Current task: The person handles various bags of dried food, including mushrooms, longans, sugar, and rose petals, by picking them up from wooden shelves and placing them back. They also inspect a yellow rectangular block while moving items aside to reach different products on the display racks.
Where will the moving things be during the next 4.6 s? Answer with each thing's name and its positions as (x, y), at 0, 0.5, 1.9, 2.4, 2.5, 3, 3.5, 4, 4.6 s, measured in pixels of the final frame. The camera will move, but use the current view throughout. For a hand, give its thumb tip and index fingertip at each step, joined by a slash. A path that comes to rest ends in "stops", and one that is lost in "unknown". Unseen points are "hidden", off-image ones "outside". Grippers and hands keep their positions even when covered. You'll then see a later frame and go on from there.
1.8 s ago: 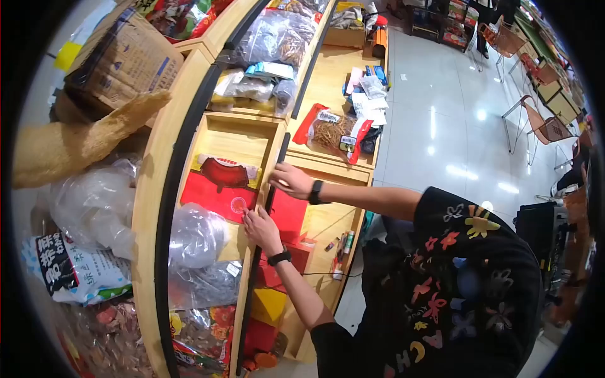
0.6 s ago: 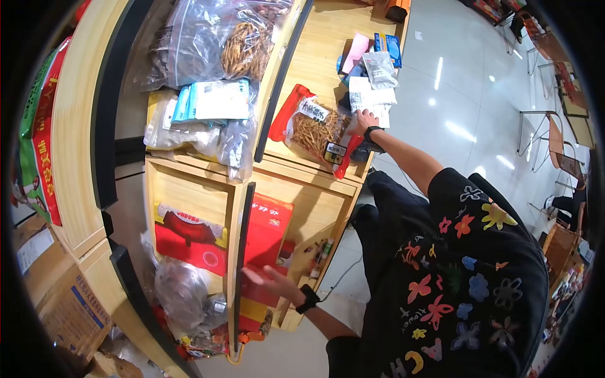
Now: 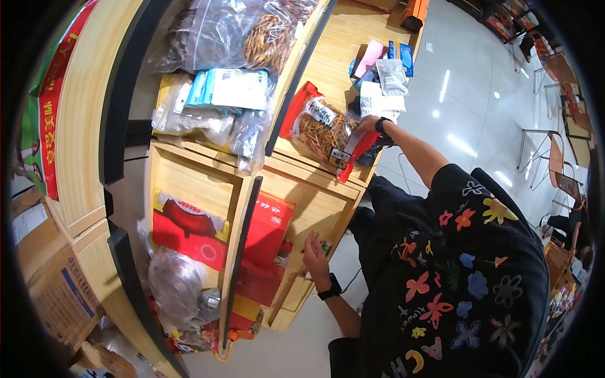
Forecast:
red-edged bag of dried strips: (325, 131) (327, 133) (292, 194) (184, 211) (179, 208) (182, 200) stops
left hand: (317, 240)/(314, 232) (331, 237)/(327, 230) (336, 256)/(329, 259) (223, 268)/(224, 267) (214, 258)/(214, 259) (220, 241)/(217, 244) (220, 242)/(212, 246) stops
right hand: (354, 135)/(360, 129) (353, 143)/(350, 138) (383, 221)/(362, 202) (220, 219)/(205, 188) (208, 210)/(195, 185) (221, 192)/(198, 177) (213, 190)/(204, 178) (239, 208)/(237, 199) (242, 212)/(240, 207)

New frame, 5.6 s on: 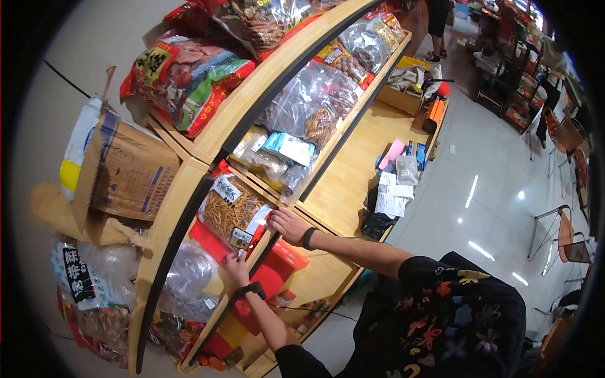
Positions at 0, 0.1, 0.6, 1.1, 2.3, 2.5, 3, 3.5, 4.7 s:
small clear bag with dark contents: (294, 180) (294, 180) (294, 180) (294, 180) (296, 177) (296, 177) (298, 169) (294, 177) (351, 216)
left hand: (243, 252)/(236, 254) (244, 251)/(237, 254) (244, 252)/(237, 255) (244, 260)/(230, 261) (308, 179)/(296, 182) (309, 178)/(297, 181) (305, 172)/(291, 169) (300, 186)/(284, 182) (351, 220)/(345, 220)
right hand: (280, 232)/(271, 220) (281, 233)/(271, 221) (339, 261)/(343, 251) (409, 251)/(410, 247) (434, 204)/(433, 206) (432, 207)/(430, 207) (410, 191)/(407, 191) (326, 165)/(311, 145) (363, 214)/(357, 206)

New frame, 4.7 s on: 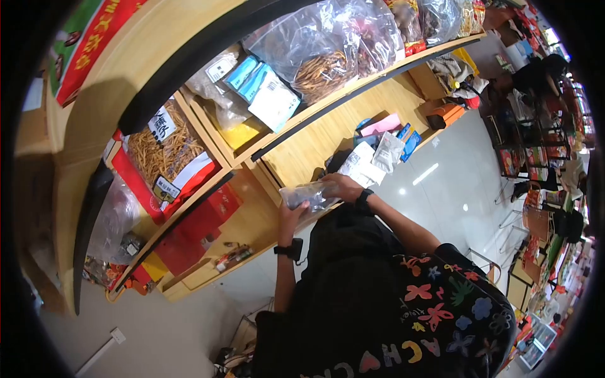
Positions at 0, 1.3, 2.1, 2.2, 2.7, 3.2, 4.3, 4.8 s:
small clear bag with dark contents: (309, 197) (319, 184) stops
bunch of blue and white packets: (264, 93) (264, 93) (269, 92) (269, 89) (264, 135) (306, 189) (298, 159) (301, 157)
left hand: (307, 202)/(300, 194) (269, 125)/(242, 116) (284, 99)/(252, 98) (282, 100)/(252, 97) (266, 156)/(245, 142) (314, 205)/(312, 195) (292, 178)/(286, 175) (259, 160)/(255, 152)
right hand: (323, 198)/(320, 182) (324, 150)/(321, 147) (354, 169)/(349, 166) (353, 169)/(348, 167) (354, 173)/(347, 165) (317, 210)/(319, 180) (299, 168)/(301, 165) (258, 105)/(260, 85)

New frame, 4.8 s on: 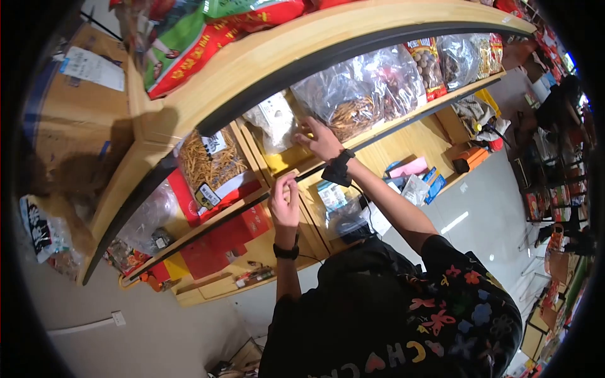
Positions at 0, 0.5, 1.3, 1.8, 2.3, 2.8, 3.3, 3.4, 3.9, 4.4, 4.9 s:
clear labeled bag of white food: (273, 118) (278, 124) (333, 221) (329, 195) (320, 191) stops
yellow rectangular block: hidden hidden (269, 110) (269, 110) (269, 110) (269, 110) (269, 110) (275, 110) (276, 101) (279, 107) (318, 200)
left hand: (294, 182)/(292, 176) (281, 157)/(262, 149) (333, 235)/(323, 224) (328, 202)/(321, 198) (319, 190)/(311, 183) (294, 173)/(292, 164) (271, 110)/(252, 98) (279, 109)/(263, 96) (287, 118)/(263, 81) (291, 126)/(266, 101) (289, 200)/(325, 193)
right hand: (299, 137)/(302, 121) (284, 141)/(296, 128) (340, 228)/(335, 213) (363, 220)/(362, 217) (375, 223)/(373, 224) (336, 188)/(335, 184) (364, 202)/(361, 198) (381, 199)/(378, 195) (395, 203)/(392, 201) (399, 206)/(397, 202) (385, 204)/(381, 193)

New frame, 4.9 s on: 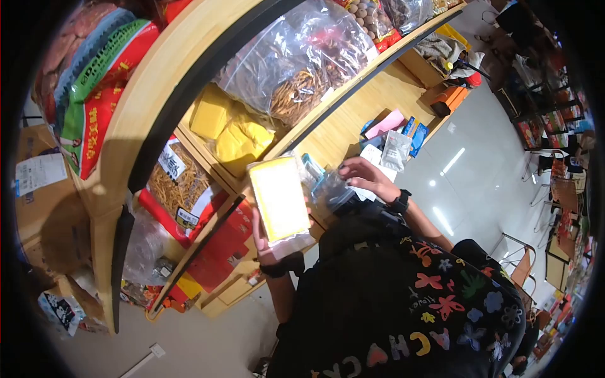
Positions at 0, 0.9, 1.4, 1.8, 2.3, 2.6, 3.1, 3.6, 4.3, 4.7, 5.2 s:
yellow rectangular block: (279, 198) (334, 213) (344, 190) (338, 177) (332, 156) (336, 156) (335, 150) stops
yellow rectangular block: (210, 113) (210, 113) (210, 113) (210, 113) (210, 113) (210, 113) (210, 113) (210, 113) (212, 108) (206, 107) (263, 207)
left hand: (249, 208)/(285, 189) (322, 221)/(330, 208) (323, 195)/(325, 190) (329, 183)/(325, 181) (319, 158)/(317, 164) (322, 160)/(320, 164) (324, 156)/(323, 160) (299, 169)/(304, 163) (227, 126)/(195, 114) (216, 125)/(187, 110) (269, 230)/(237, 206)
right hand: (353, 182)/(348, 169) (355, 210)/(352, 170) (349, 188)/(350, 179) (345, 174)/(350, 169) (344, 151)/(349, 143) (345, 156)/(351, 148) (347, 147)/(349, 142) (334, 150)/(330, 150) (383, 164)/(378, 163) (397, 175)/(392, 174) (363, 190)/(355, 181)

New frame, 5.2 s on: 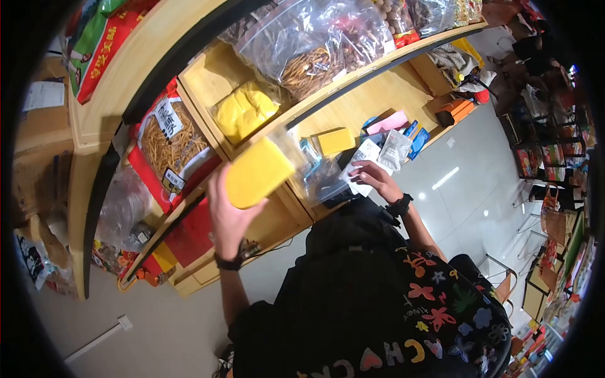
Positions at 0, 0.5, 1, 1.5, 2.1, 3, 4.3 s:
yellow rectangular block: (257, 172) (330, 197) (348, 162) (331, 142) (334, 142) stops
left hand: (260, 199)/(230, 165) (329, 218)/(315, 186) (328, 211)/(317, 194) (325, 224)/(315, 214) (322, 216)/(316, 206) (238, 114)/(215, 100) (253, 125)/(239, 105)
right hand: (362, 175)/(354, 165) (333, 197)/(337, 177) (352, 160)/(362, 149) (334, 139)/(343, 130) (347, 136)/(357, 131) (390, 172)/(387, 172) (387, 177)/(384, 177)

